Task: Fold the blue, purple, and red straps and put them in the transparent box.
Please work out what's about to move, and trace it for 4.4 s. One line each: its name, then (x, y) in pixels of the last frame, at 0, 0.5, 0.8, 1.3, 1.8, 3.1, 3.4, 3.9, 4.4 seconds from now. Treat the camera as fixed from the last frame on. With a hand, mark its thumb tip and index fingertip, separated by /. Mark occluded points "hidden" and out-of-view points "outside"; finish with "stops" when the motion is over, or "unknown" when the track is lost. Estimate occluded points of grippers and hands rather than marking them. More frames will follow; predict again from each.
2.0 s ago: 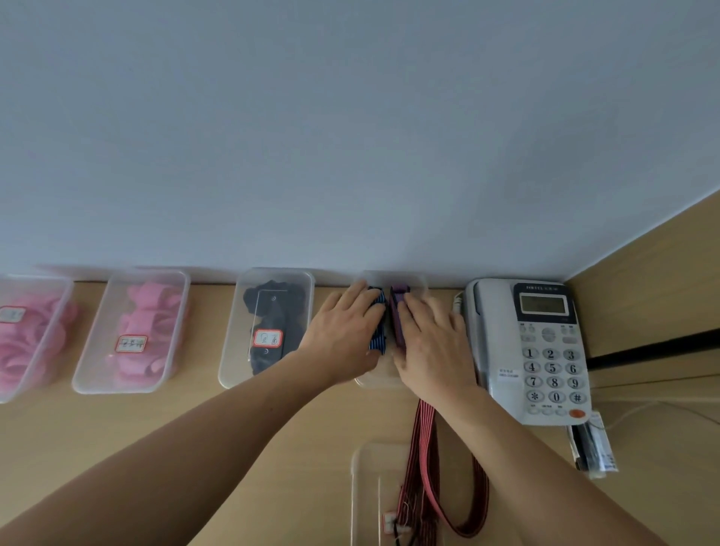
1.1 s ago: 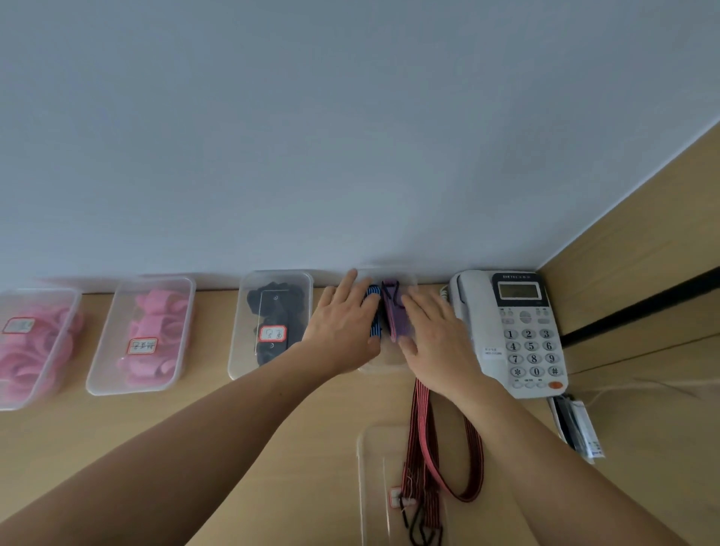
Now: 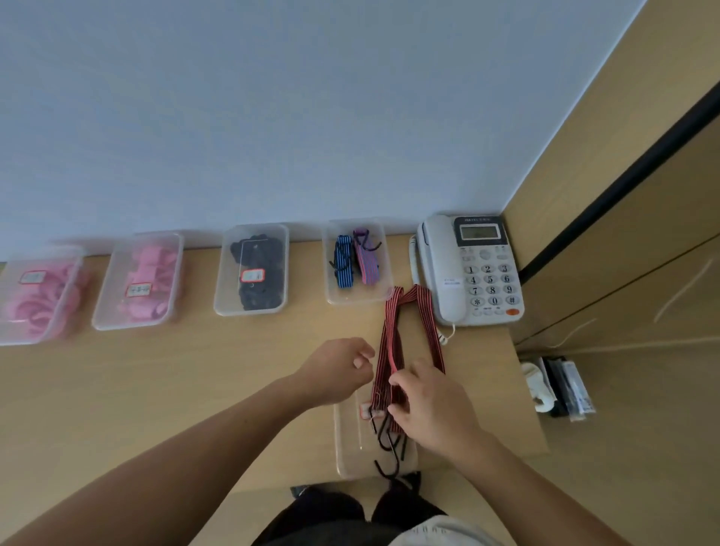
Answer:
red striped strap with hooks: (399, 355) (399, 350) (413, 350) (441, 338) (447, 329) (425, 326) (424, 329) (438, 341) (445, 329)
left hand: (366, 361)/(372, 352) (362, 367)/(365, 357) (366, 364)/(370, 354) (440, 349)/(438, 342) (460, 301)/(455, 288) (416, 273)/(436, 272) (416, 271)/(424, 283) (416, 297)/(436, 270) (416, 262)/(431, 237)
right hand: (385, 402)/(388, 375) (373, 379)/(402, 365) (399, 369)/(417, 374) (456, 297)/(441, 301) (471, 302)/(438, 272) (431, 294)/(422, 327) (432, 293)/(411, 328) (458, 295)/(413, 321) (464, 296)/(443, 333)

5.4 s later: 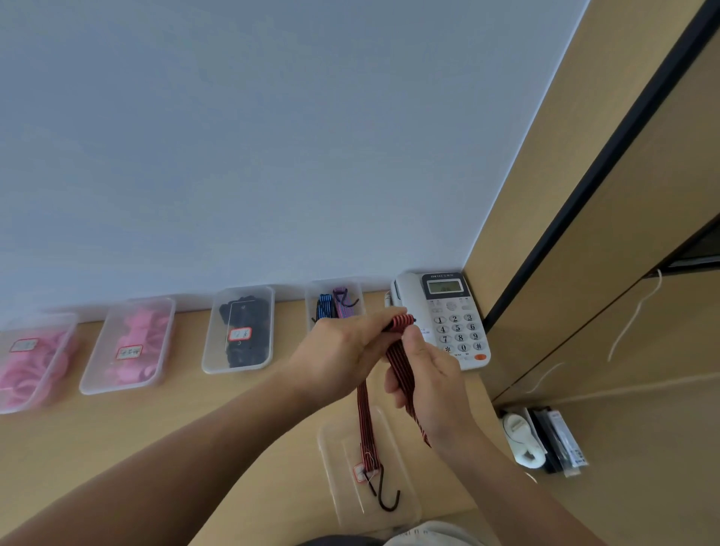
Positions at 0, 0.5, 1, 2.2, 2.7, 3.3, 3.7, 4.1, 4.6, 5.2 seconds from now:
red striped strap with hooks: (398, 362) (401, 368) (399, 354) (400, 362) (397, 348) (388, 342) (401, 366) (403, 351) (390, 337) (389, 349)
left hand: (399, 328)/(409, 314) (378, 342)/(408, 312) (398, 322)/(409, 322) (376, 344)/(407, 323) (394, 326)/(401, 320) (382, 308)/(392, 292) (392, 333)/(401, 305) (380, 331)/(393, 289) (385, 312)/(387, 291) (390, 323)/(393, 295)
right hand: (409, 327)/(383, 367) (408, 335)/(390, 372) (408, 344)/(392, 377) (407, 336)/(394, 364) (395, 352)/(384, 358) (398, 339)/(390, 370) (408, 325)/(383, 358) (406, 335)/(385, 346) (395, 342)/(388, 360) (405, 324)/(398, 368)

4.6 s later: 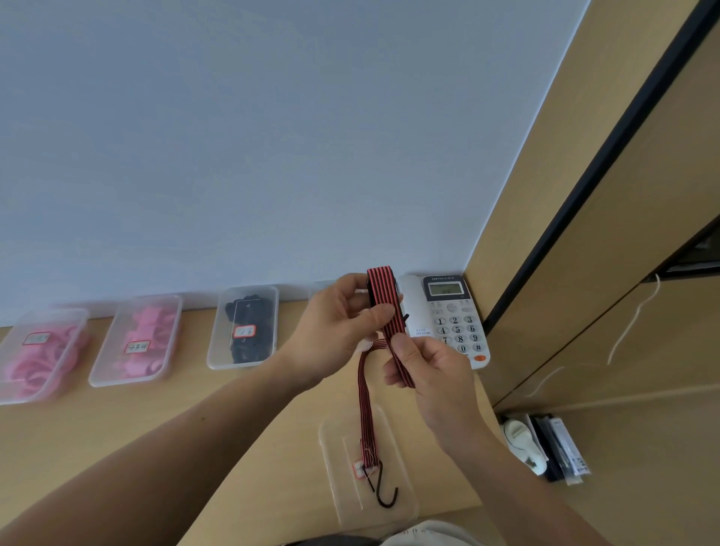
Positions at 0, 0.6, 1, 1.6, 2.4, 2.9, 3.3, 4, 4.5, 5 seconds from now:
red striped strap with hooks: (390, 332) (389, 343) (399, 350) (390, 328) (397, 354) (393, 339) (387, 333) (402, 359) (397, 346) (388, 331)
left hand: (385, 307)/(388, 288) (390, 317)/(393, 291) (370, 324)/(398, 292) (385, 303)/(389, 295) (383, 324)/(390, 294) (369, 329)/(382, 292) (383, 314)/(386, 302) (384, 335)/(397, 302) (383, 308)/(399, 325) (387, 314)/(382, 293)
right hand: (394, 337)/(388, 354) (404, 319)/(397, 361) (408, 313)/(392, 348) (393, 325)/(384, 346) (410, 321)/(375, 348) (400, 335)/(381, 350) (389, 340)/(379, 363) (412, 323)/(377, 352) (398, 335)/(381, 353) (398, 334)/(379, 356)

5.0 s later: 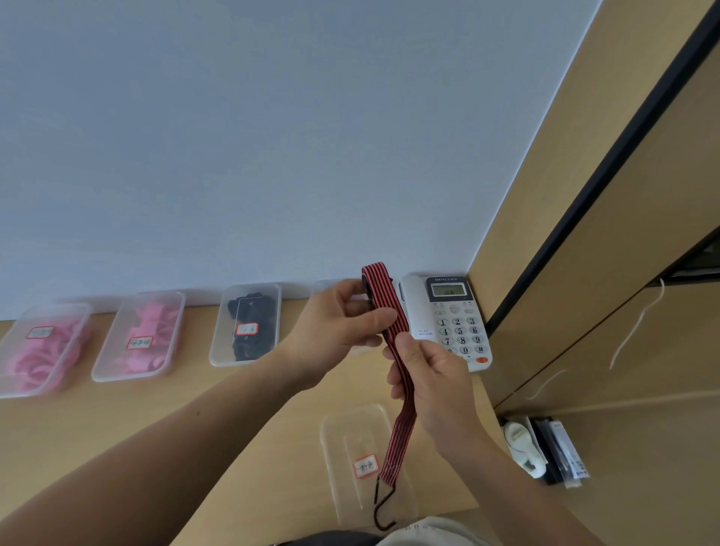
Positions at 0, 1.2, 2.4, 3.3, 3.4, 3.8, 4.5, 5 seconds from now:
red striped strap with hooks: (393, 332) (410, 356) (400, 329) (393, 378) (393, 379) (383, 357) (383, 338) (391, 337)
left hand: (391, 314)/(387, 294) (384, 327)/(400, 295) (396, 334)/(399, 287) (369, 344)/(395, 326) (360, 349)/(393, 312) (383, 342)/(386, 345) (387, 352)/(384, 303) (365, 360)/(384, 321)
right hand: (402, 335)/(382, 357) (414, 319)/(387, 352) (395, 342)/(386, 378) (402, 346)/(371, 381) (391, 348)/(372, 378) (374, 366)/(367, 358) (377, 366)/(364, 380) (398, 338)/(376, 334)

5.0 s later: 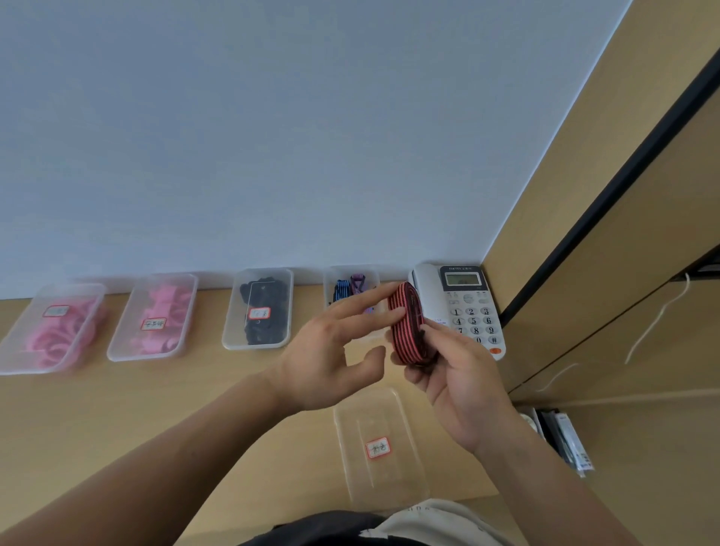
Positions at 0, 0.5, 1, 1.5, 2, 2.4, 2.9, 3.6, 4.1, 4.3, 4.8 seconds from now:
red striped strap with hooks: (409, 324) (358, 317) (355, 343) (351, 324) (349, 331) (353, 328) (360, 326) stops
left hand: (383, 348)/(403, 308) (346, 316)/(336, 323) (336, 343)/(336, 349) (342, 336)/(328, 306) (345, 333)/(329, 301) (342, 324)/(331, 303) (344, 315)/(343, 310) (343, 329)/(347, 317) (347, 330)/(348, 311) stops
right hand: (416, 326)/(394, 322) (373, 316)/(364, 292) (356, 338)/(359, 318) (356, 317)/(337, 308) (353, 319)/(335, 317) (355, 319)/(345, 307) (364, 309)/(357, 306) (366, 322)/(364, 313) (367, 323)/(369, 316) (368, 320)/(367, 315) (371, 319)/(368, 316)

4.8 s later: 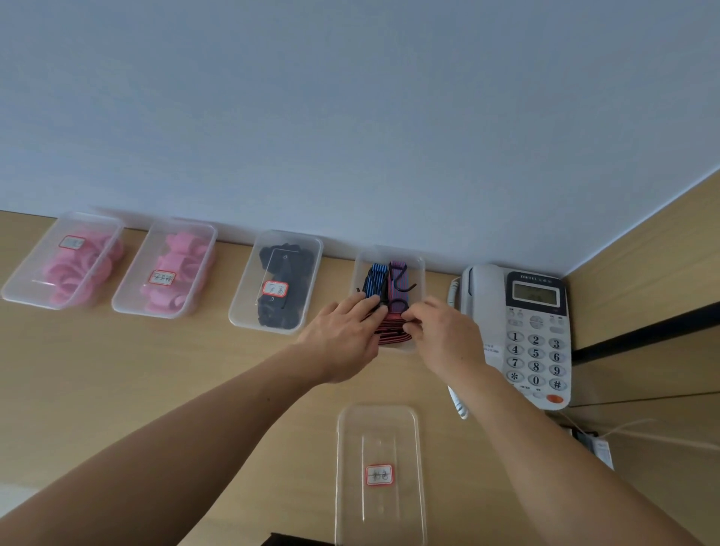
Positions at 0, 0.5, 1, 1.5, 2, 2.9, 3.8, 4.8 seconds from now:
transparent box lid with label: (380, 474) (380, 474) (382, 476) (380, 472) (370, 432) (389, 294) (389, 303) (391, 304)
left hand: (378, 332)/(383, 300) (377, 337)/(383, 298) (345, 449)/(354, 406) (338, 456)/(345, 414) (332, 421)/(333, 384) (354, 277)/(355, 260) (351, 292)/(353, 295) (396, 291)/(383, 257)
right hand: (405, 322)/(402, 316) (405, 342)/(404, 315) (367, 466)/(416, 442) (356, 473)/(425, 459) (355, 425)/(395, 411) (404, 282)/(414, 291) (417, 283)/(426, 287) (417, 287)/(426, 289)

